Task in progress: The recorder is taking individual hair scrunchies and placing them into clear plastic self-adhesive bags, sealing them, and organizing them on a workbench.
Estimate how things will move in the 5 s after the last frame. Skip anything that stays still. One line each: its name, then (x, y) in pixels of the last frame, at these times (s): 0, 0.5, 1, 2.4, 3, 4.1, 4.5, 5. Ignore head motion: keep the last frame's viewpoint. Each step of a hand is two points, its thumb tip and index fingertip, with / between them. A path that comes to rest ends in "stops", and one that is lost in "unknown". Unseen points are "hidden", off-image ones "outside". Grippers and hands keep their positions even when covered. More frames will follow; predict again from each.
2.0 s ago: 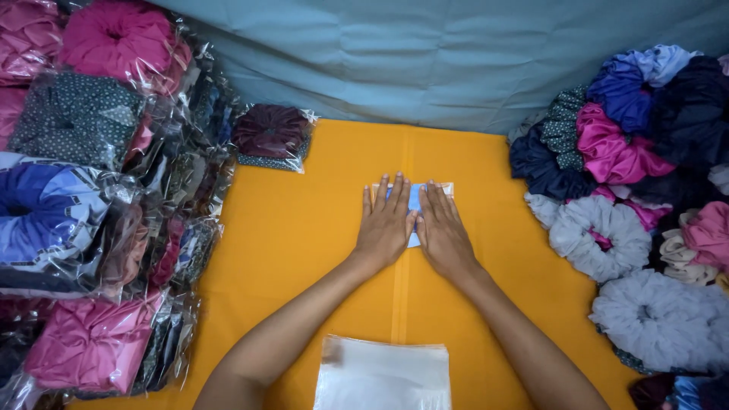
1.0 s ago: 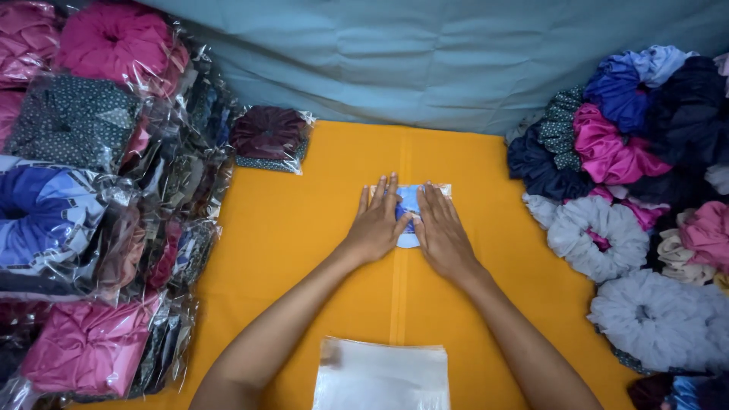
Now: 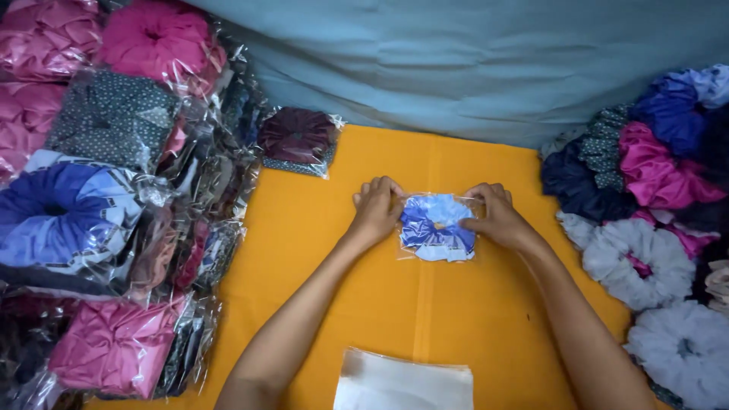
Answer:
bagged blue patterned scrunchie: (437, 227) (362, 172) (304, 127) (295, 122) (311, 124) stops
pale blue scrunchie: (682, 350) (682, 350) (682, 350) (682, 350) (682, 350) (684, 344) (673, 339) (578, 261)
left hand: (400, 207)/(397, 196) (319, 145)/(311, 139) (281, 135)/(272, 116) (316, 137)/(307, 113) (448, 192)/(459, 175) (692, 341)/(698, 325) (695, 337)/(690, 320) (582, 254)/(587, 223)
right hand: (461, 227)/(467, 197) (383, 173)/(394, 140) (314, 124)/(325, 99) (354, 129)/(349, 126) (524, 209)/(521, 194) outside outside (649, 279)/(662, 254)

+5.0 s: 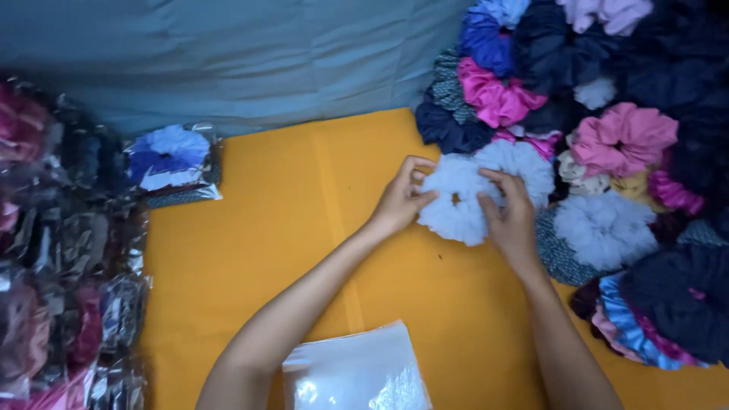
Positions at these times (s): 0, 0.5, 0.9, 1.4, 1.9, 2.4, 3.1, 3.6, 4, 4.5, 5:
pale blue scrunchie: (458, 199) (345, 197) (331, 205) (332, 201) (333, 201) (335, 195) stops
left hand: (436, 193)/(431, 165) (317, 195)/(314, 170) (306, 216)/(311, 202) (302, 215)/(305, 207) (312, 225)/(314, 213) (313, 223)/(310, 216) (316, 227)/(320, 217) (321, 226)/(319, 221) (316, 226)/(317, 220) (318, 228)/(316, 224) (317, 230)/(319, 218)
right hand: (482, 194)/(481, 170) (356, 183)/(349, 164) (342, 190)/(329, 176) (334, 227)/(326, 222) (349, 215)/(337, 216) (347, 218)/(343, 214) (343, 229)/(332, 224) (343, 226)/(322, 217) (354, 218)/(348, 219) stops

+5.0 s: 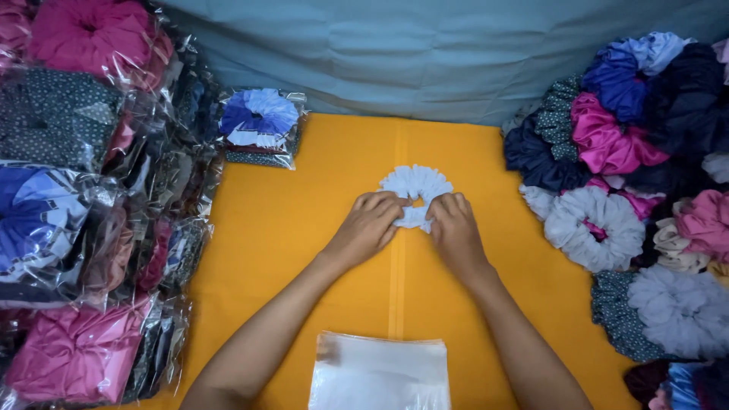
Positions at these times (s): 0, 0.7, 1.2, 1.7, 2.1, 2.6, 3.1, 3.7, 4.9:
right hand: (436, 223)/(432, 221) (424, 229)/(417, 222) (430, 225)/(423, 223) (429, 224)/(428, 220) (406, 229)/(408, 213) (423, 235)/(409, 214) (433, 223)/(420, 217) (427, 230)/(421, 217) (414, 235)/(411, 219)

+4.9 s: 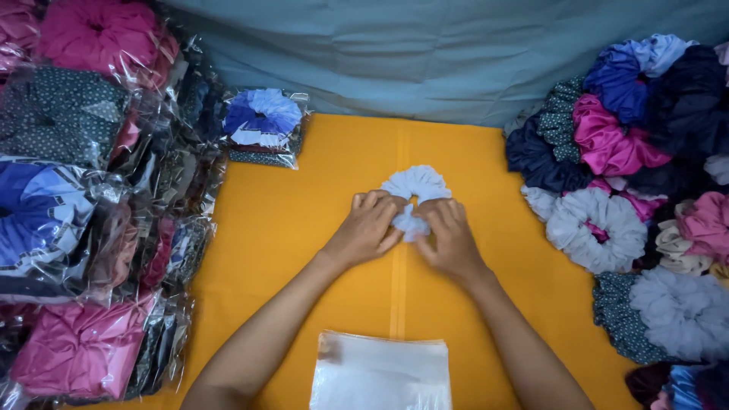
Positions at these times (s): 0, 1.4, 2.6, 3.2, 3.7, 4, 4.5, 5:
left hand: (401, 230)/(397, 221) (391, 219)/(395, 216) (397, 218)/(393, 215) (403, 220)/(396, 217) (396, 214)/(395, 213) (401, 231)/(399, 210) stops
right hand: (416, 234)/(413, 218) (422, 223)/(413, 220) (434, 217)/(436, 220) (436, 221)/(435, 222) (434, 219)/(438, 224) (402, 233)/(405, 207) (408, 241)/(408, 213) (408, 238)/(415, 214)

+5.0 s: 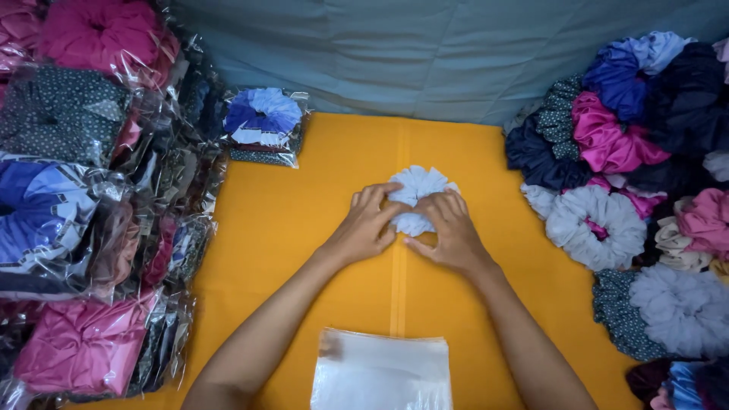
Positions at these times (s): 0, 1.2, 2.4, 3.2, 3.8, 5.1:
pale blue scrunchie: (419, 199) (426, 211) (443, 217) stops
clear plastic bag: hidden (381, 372) (380, 361) (382, 350) (381, 347) (386, 253)
left hand: (396, 228)/(405, 213) (387, 355)/(389, 329) (388, 318)/(395, 321) (392, 306)/(396, 312) (385, 336)/(399, 318) (383, 213)/(391, 202)
right hand: (408, 237)/(415, 213) (449, 209)/(436, 207) (452, 217)/(447, 200) (413, 317)/(416, 281) (404, 354)/(411, 280) (461, 259)/(447, 236)

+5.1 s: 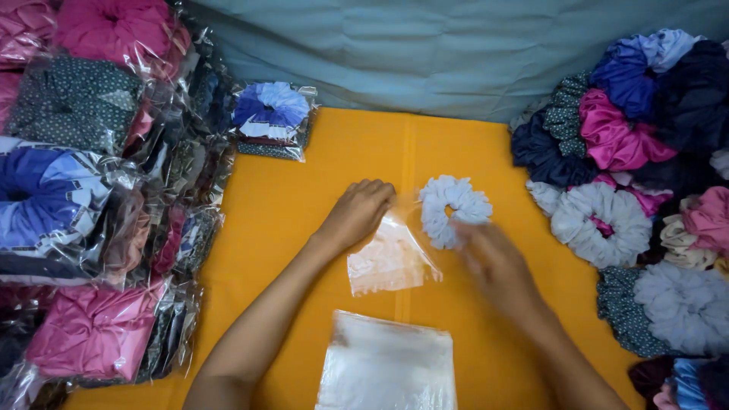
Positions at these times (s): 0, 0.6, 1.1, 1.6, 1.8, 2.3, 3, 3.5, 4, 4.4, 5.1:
pale blue scrunchie: (453, 211) (451, 213) (488, 223) (476, 231) (437, 242) (411, 253) (414, 238) (419, 214) (415, 203) (418, 200) (407, 182)
clear plastic bag: (390, 247) (379, 215) (398, 193) (397, 192) (397, 191) (398, 187) (403, 187) (406, 177) (407, 184) stops
left hand: (386, 207)/(394, 197) (391, 247)/(398, 214) (400, 227)/(405, 215) (400, 225)/(398, 218) (400, 223)/(398, 217) (395, 214)/(399, 216) (397, 222)/(413, 208) (401, 218)/(426, 207) (380, 215)/(403, 178) (384, 215)/(407, 183) (406, 243)/(407, 222)
right hand: (464, 254)/(451, 231) (450, 211)/(436, 200) (490, 222)/(467, 207) (480, 226)/(467, 209) (438, 235)/(429, 220) (414, 245)/(400, 233) (417, 227)/(416, 212) (425, 206)/(441, 175) (422, 205)/(431, 200) (403, 224)/(403, 193) (405, 212)/(398, 186)

